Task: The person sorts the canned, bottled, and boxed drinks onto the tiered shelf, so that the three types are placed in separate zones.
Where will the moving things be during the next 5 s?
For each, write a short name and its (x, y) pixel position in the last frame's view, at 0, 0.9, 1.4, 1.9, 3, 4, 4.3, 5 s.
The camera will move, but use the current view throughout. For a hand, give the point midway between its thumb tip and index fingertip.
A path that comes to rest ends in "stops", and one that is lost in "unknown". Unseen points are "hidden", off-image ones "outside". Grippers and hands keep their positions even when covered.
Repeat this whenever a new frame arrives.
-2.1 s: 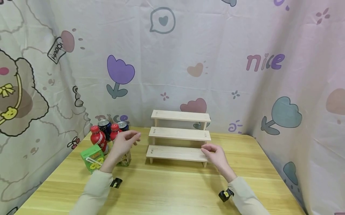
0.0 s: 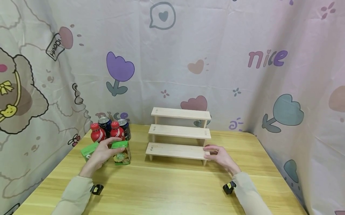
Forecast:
green and brown drink carton: (122, 153) (126, 153) (134, 137) (143, 133) (153, 126) (169, 110) (174, 107) (179, 106)
left hand: (118, 145) (122, 146) (131, 130) (139, 123) (150, 114) (164, 100) (169, 99) (176, 97)

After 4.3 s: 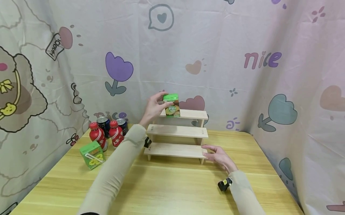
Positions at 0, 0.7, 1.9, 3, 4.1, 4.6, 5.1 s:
green and brown drink carton: (172, 105) (177, 105) (178, 104) (183, 105) (187, 105) stops
left hand: (168, 98) (174, 97) (171, 98) (175, 103) (179, 104) (178, 105) (173, 105)

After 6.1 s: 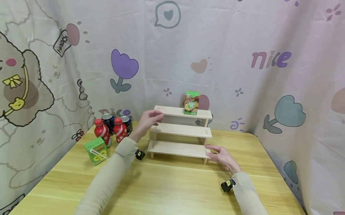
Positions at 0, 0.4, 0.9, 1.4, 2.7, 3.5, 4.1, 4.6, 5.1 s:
green drink carton with yellow flowers: (97, 152) (97, 152) (97, 152) (97, 152) (97, 152) (98, 151) (99, 151) (104, 148) (113, 144)
left hand: (159, 115) (153, 118) (140, 124) (124, 129) (90, 138) (90, 147) (91, 149) (94, 146) (101, 138)

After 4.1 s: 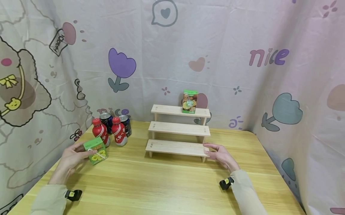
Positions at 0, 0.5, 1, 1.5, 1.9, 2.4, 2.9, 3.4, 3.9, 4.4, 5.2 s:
green drink carton with yellow flowers: (96, 151) (101, 148) (110, 143) (119, 135) (123, 130) (131, 121) (139, 114) (149, 111) (155, 105) (161, 101) (168, 100)
left hand: (89, 148) (92, 145) (99, 138) (109, 128) (112, 121) (119, 112) (128, 106) (139, 103) (147, 97) (153, 93) (161, 92)

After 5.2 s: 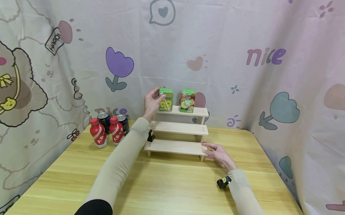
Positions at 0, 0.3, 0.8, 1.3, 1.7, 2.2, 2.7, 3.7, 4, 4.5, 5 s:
left hand: (159, 91) (161, 91) (161, 91) (161, 91) (161, 92) (158, 92) (154, 94) (128, 106) (120, 109) (113, 114) (105, 118)

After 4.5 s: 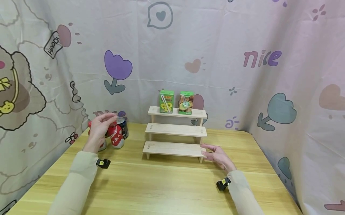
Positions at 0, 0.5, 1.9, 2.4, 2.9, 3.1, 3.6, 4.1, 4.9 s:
red and white drink bottle: (116, 135) (116, 135) (119, 135) (121, 136) (123, 133) (124, 129) (130, 126) (138, 123) (151, 121)
left hand: (111, 116) (104, 120) (113, 129) (115, 129) (117, 125) (118, 122) (124, 118) (134, 114) (148, 113)

